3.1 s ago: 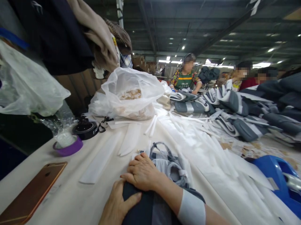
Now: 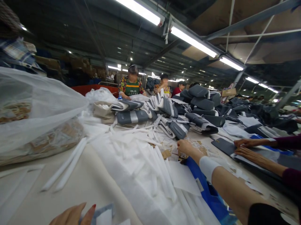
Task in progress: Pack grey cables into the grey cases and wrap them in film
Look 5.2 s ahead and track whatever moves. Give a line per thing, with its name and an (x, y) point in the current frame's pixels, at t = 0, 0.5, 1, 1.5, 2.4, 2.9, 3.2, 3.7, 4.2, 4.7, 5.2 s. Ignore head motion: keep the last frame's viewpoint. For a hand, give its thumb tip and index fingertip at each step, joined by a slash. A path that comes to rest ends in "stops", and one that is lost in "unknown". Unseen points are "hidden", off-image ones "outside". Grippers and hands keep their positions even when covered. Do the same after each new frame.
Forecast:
white hang tag with string: hidden (177, 148) (184, 150) (178, 158) outside outside outside outside hidden outside outside
right hand: (176, 147)/(177, 146) (176, 138)/(178, 138) (182, 128)/(184, 131) (177, 130)/(181, 134) (118, 214)/(122, 207) outside outside outside outside outside outside

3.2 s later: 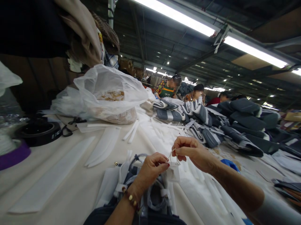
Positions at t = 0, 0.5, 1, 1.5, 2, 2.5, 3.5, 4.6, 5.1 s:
white hang tag with string: (173, 173) (174, 178) (174, 181) (173, 182) (170, 176) (166, 177) (170, 179) (172, 161) (171, 161)
left hand: (169, 166)/(168, 168) (172, 176)/(169, 170) (176, 183)/(169, 172) (175, 188)/(174, 170) (171, 176)/(176, 166) (171, 168)/(170, 168) (153, 148)/(153, 150) (145, 159)/(151, 158) (147, 160)/(151, 163)
right hand: (176, 153)/(177, 153) (179, 151)/(178, 151) (180, 151)/(180, 152) (181, 150)/(182, 151) (184, 150)/(186, 150) (176, 157)/(178, 157) (157, 166)/(157, 170) (156, 154)/(155, 155) (153, 155)/(153, 156)

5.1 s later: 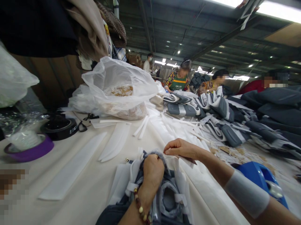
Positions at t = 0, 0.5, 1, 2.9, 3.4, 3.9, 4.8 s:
dark grey case with wrapped straps: (150, 207) (150, 207) (150, 207) (150, 207) (150, 207) (150, 207) (159, 194)
white hang tag with string: (185, 162) (177, 171) (172, 158) (163, 156) hidden hidden hidden
small brown cardboard tag: hidden hidden hidden hidden hidden (163, 155) (185, 140)
left hand: (158, 159)/(162, 162) (163, 155)/(166, 164) (161, 152)/(166, 146) unknown
right hand: (165, 155)/(165, 155) (170, 169)/(168, 163) (173, 153)/(171, 160) (170, 166)/(167, 162) unknown

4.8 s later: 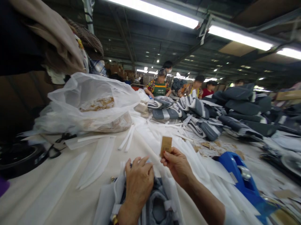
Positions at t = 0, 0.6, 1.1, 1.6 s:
dark grey case with wrapped straps: (148, 209) (151, 188) (145, 220) outside
small brown cardboard tag: (166, 146) (155, 162) hidden hidden
left hand: (148, 167)/(153, 167) (147, 167)/(148, 160) unknown
right hand: (161, 154)/(165, 155) (170, 161)/(171, 159) unknown

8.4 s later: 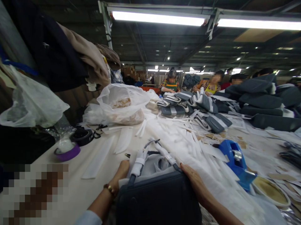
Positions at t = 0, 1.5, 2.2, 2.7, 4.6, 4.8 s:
dark grey case with wrapped straps: (158, 197) (158, 192) (160, 189) (157, 191) (160, 200) (161, 197)
left hand: (134, 152)/(133, 159) (136, 189)/(129, 178) (141, 180)/(135, 177) (150, 163)/(148, 164) (162, 162)/(164, 160) (164, 162)/(165, 162)
right hand: (180, 163)/(179, 171) (178, 173)/(178, 177) (178, 185)/(175, 182) (177, 189)/(177, 190) unknown

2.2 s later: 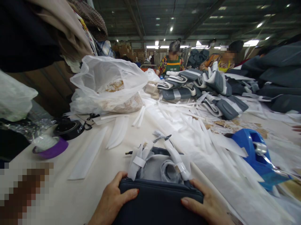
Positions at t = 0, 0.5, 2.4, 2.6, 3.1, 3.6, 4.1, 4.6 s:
dark grey case with wrapped straps: (161, 199) (157, 202) (161, 209) (162, 208) (161, 202) (160, 207) (160, 214) (158, 219)
left hand: (136, 187)/(130, 179) (147, 166)/(145, 164) (164, 161)/(165, 157) (166, 161)/(167, 160) (147, 160)/(143, 163) (146, 158)/(142, 161) (150, 168)/(142, 165) (148, 161)/(144, 163)
right hand: (185, 199)/(181, 188) (183, 200)/(182, 196) unknown

